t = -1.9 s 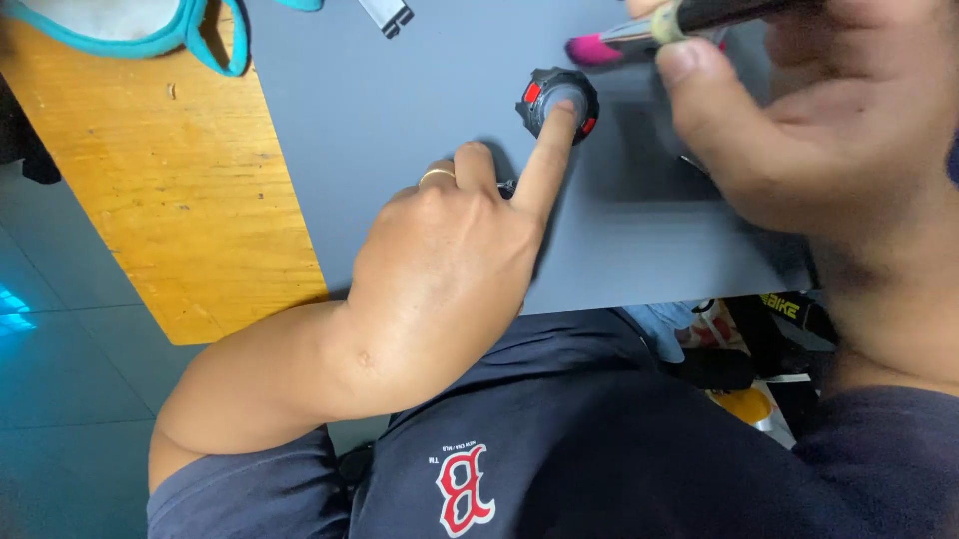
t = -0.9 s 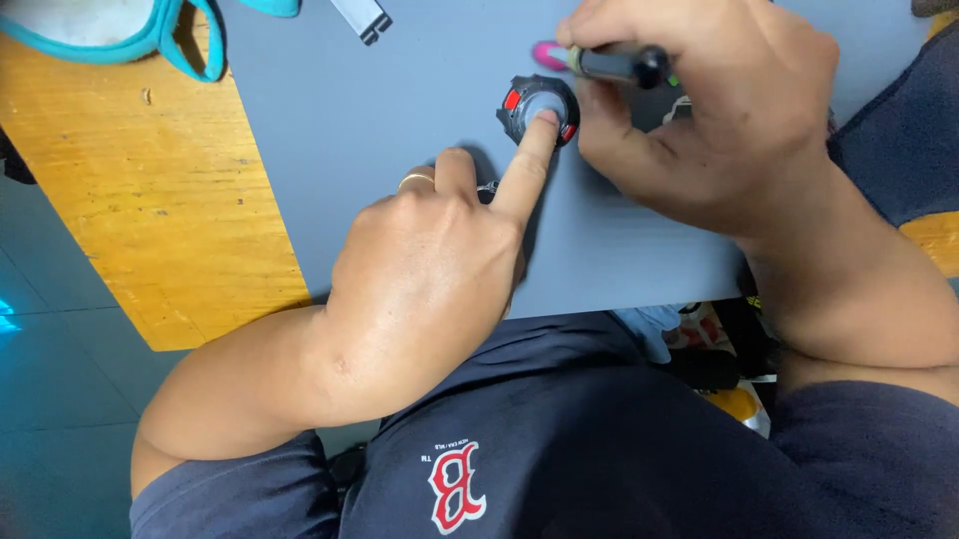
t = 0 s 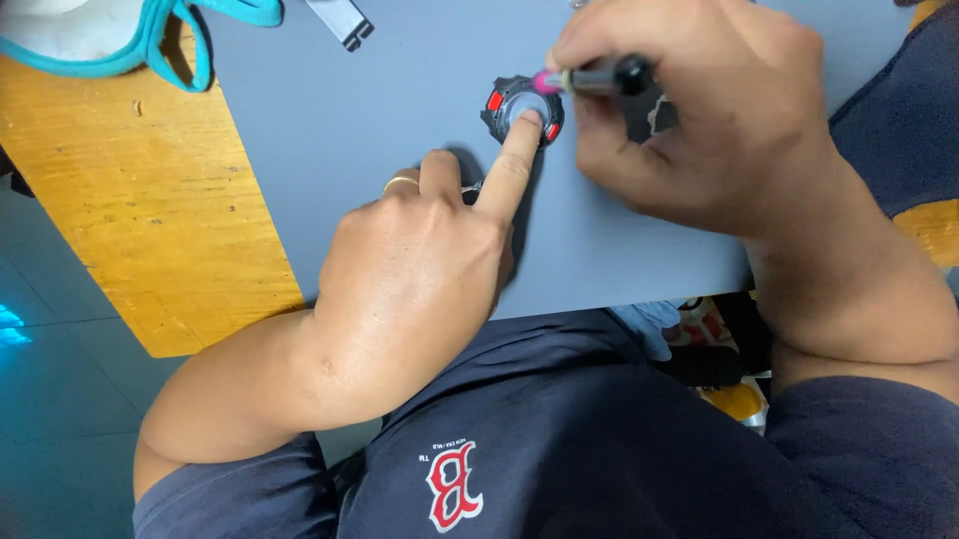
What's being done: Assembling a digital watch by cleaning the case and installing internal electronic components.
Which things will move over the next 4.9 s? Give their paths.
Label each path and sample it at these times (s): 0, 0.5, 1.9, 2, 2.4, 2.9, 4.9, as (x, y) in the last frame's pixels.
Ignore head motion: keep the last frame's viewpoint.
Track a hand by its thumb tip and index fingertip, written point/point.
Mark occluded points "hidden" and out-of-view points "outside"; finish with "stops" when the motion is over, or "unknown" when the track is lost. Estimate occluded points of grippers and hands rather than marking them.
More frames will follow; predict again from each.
pink-bristled brush with black handle: (592, 78) (627, 102) (619, 145) (582, 154) (582, 221) (517, 279) hidden
black watch case with red accents: (523, 111) (522, 109) (516, 109) (511, 109) (495, 115) (483, 122) (571, 162)
silver watch bezel ring: (470, 189) (470, 189) hidden hidden hidden hidden (578, 148)
left hand: (461, 217)/(529, 113) (493, 218)/(526, 110) (489, 219)/(520, 114) (487, 219)/(517, 113) (479, 225)/(505, 119) (466, 229)/(494, 118) (542, 178)/(621, 65)
right hand: (604, 80)/(568, 47) (609, 97)/(598, 81) (610, 149)/(585, 128) (594, 155)/(565, 146) (543, 204)/(529, 201) (507, 244)/(484, 227) (659, 187)/(772, 55)

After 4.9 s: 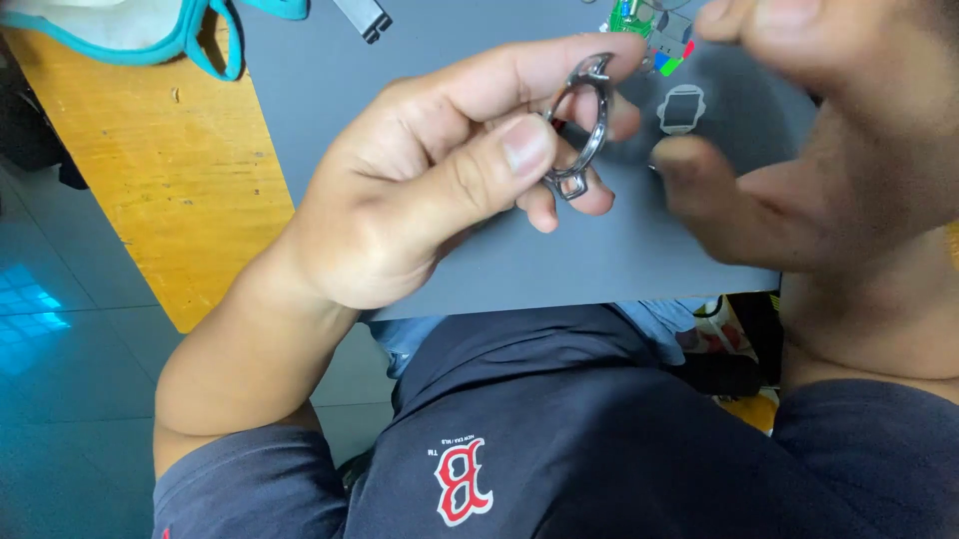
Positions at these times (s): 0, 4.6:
black watch case with red accents: (571, 138) (515, 110)
silver watch bezel ring: (578, 126) (513, 115)
left hand: (540, 147)/(621, 51) (427, 53)/(414, 61)
right hand: (659, 168)/(760, 39) (489, 155)/(506, 63)

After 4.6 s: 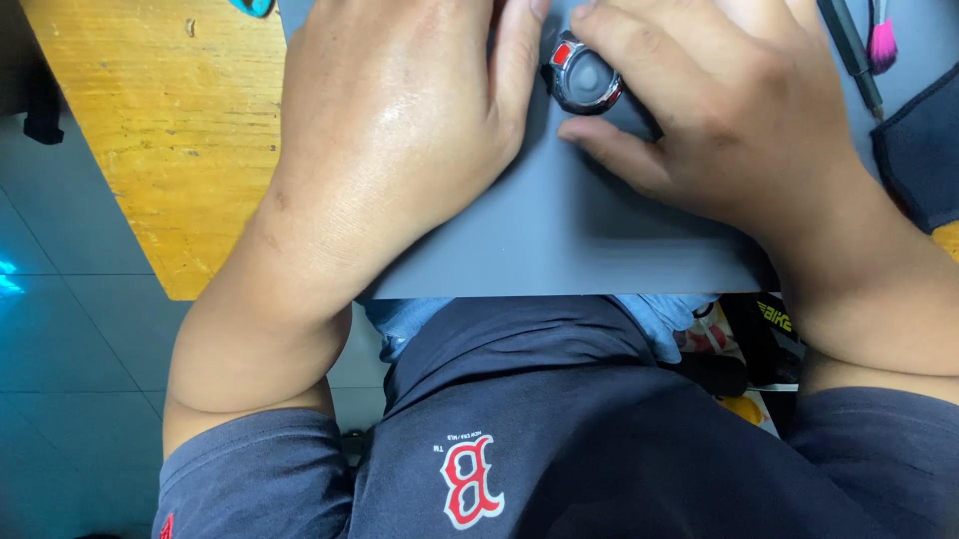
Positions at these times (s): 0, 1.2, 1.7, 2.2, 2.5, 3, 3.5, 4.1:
black watch case with red accents: (586, 75) (742, 89) (755, 30) (751, 26) (762, 23) (787, 24) (792, 55) (760, 83)
silver watch bezel ring: (586, 79) (728, 109) (748, 54) (744, 48) (760, 44) (782, 45) (795, 76) (755, 107)
left hand: outside/(498, 0) (770, 127)/(788, 58) (739, 87)/(757, 2) (736, 91)/outside (728, 70)/(737, 23) (738, 73)/(782, 1) (720, 88)/(761, 50) (747, 137)/(706, 104)
right hand: (554, 122)/(584, 20) (739, 123)/(756, 65) (736, 84)/(790, 12) (719, 79)/outside (799, 49)/outside (838, 36)/outside (857, 73)/outside (805, 113)/(787, 28)

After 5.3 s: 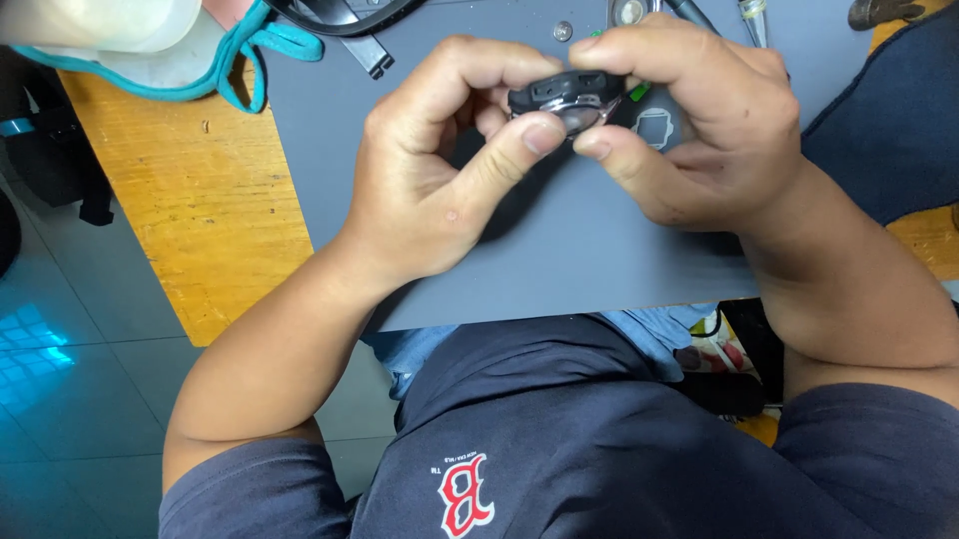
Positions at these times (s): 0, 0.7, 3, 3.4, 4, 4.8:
black watch case with red accents: (568, 99) (570, 104) (524, 140) stops
small white plastic frame: (655, 127) (655, 127) (655, 127) (655, 127) (667, 131) (672, 108)
left hand: (552, 126)/(550, 80) (555, 142)/(546, 80) (445, 27)/(441, 55) outside/(465, 27) outside/(537, 35) outside/(520, 21)

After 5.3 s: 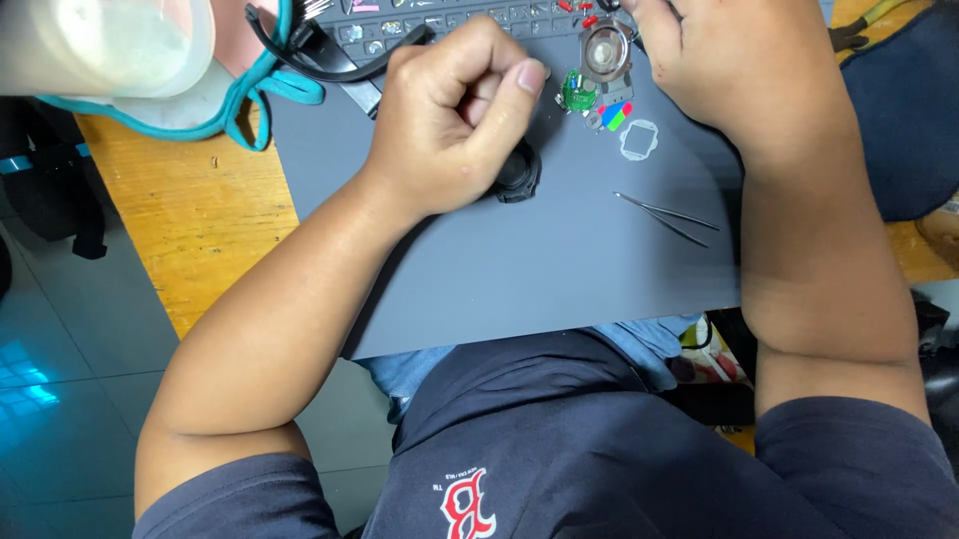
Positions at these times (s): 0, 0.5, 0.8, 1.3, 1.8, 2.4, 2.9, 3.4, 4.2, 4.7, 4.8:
thin black watch faceplate: hidden (645, 31) (618, 116) (587, 93) (571, 90) (636, 154) hidden hidden hidden hidden hidden
dark navy cleaning cloth: (904, 117) (904, 117) (904, 117) (904, 117) (904, 117) (915, 5) (649, 115) (599, 141) (589, 166) (595, 177) (601, 165)
left hand: (531, 64)/(507, 102) (573, 116)/(566, 49) (580, 125)/(579, 114) (559, 108)/(566, 98) (552, 111)/(560, 103) (616, 165)/(636, 147) (600, 138)/(596, 136) (597, 176)/(566, 192) (596, 195)/(557, 213) (593, 182)/(565, 210) (592, 177)/(556, 204)

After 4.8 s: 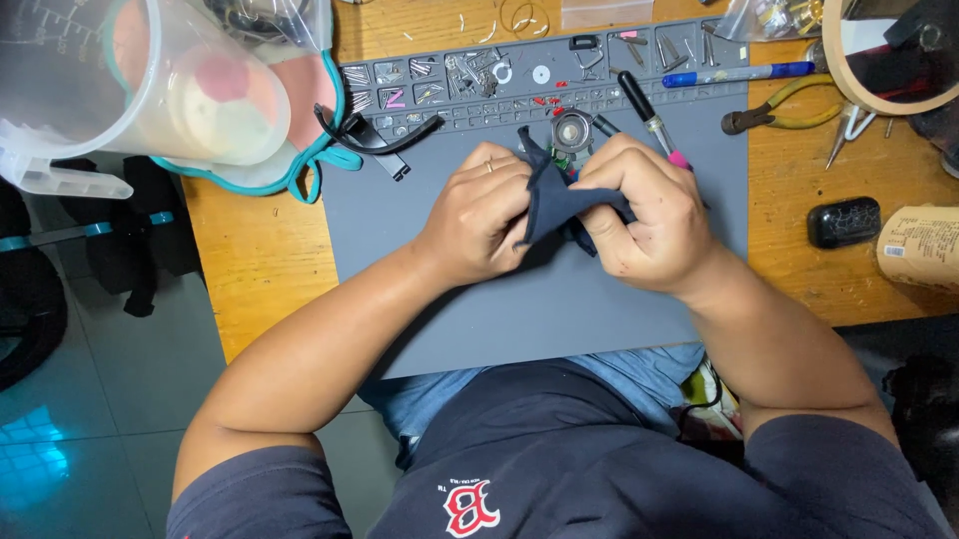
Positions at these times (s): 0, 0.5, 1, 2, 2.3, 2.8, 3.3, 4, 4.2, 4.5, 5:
dark navy cleaning cloth: (559, 198) (556, 187) (569, 175) (581, 189) (577, 183) (574, 180) (573, 173) (574, 162) (573, 176) (566, 175) (567, 188)
left hand: (544, 199)/(525, 223) (545, 195)/(531, 213) (551, 204)/(555, 206) (557, 202)/(562, 209) (552, 198)/(561, 204) (551, 191)/(556, 195) (545, 187)/(542, 199) (535, 163)/(547, 142) (546, 183)/(550, 168) (539, 174)/(544, 187) (548, 191)/(545, 179)
right hand: (581, 179)/(573, 197) (574, 179)/(576, 194) (579, 187)/(590, 184) (587, 169)/(599, 192) (571, 173)/(582, 191) (573, 166)/(578, 187) (569, 178)/(572, 167) (594, 156)/(596, 154) (575, 165)/(588, 183) (572, 171)/(579, 167) (586, 162)/(580, 185)

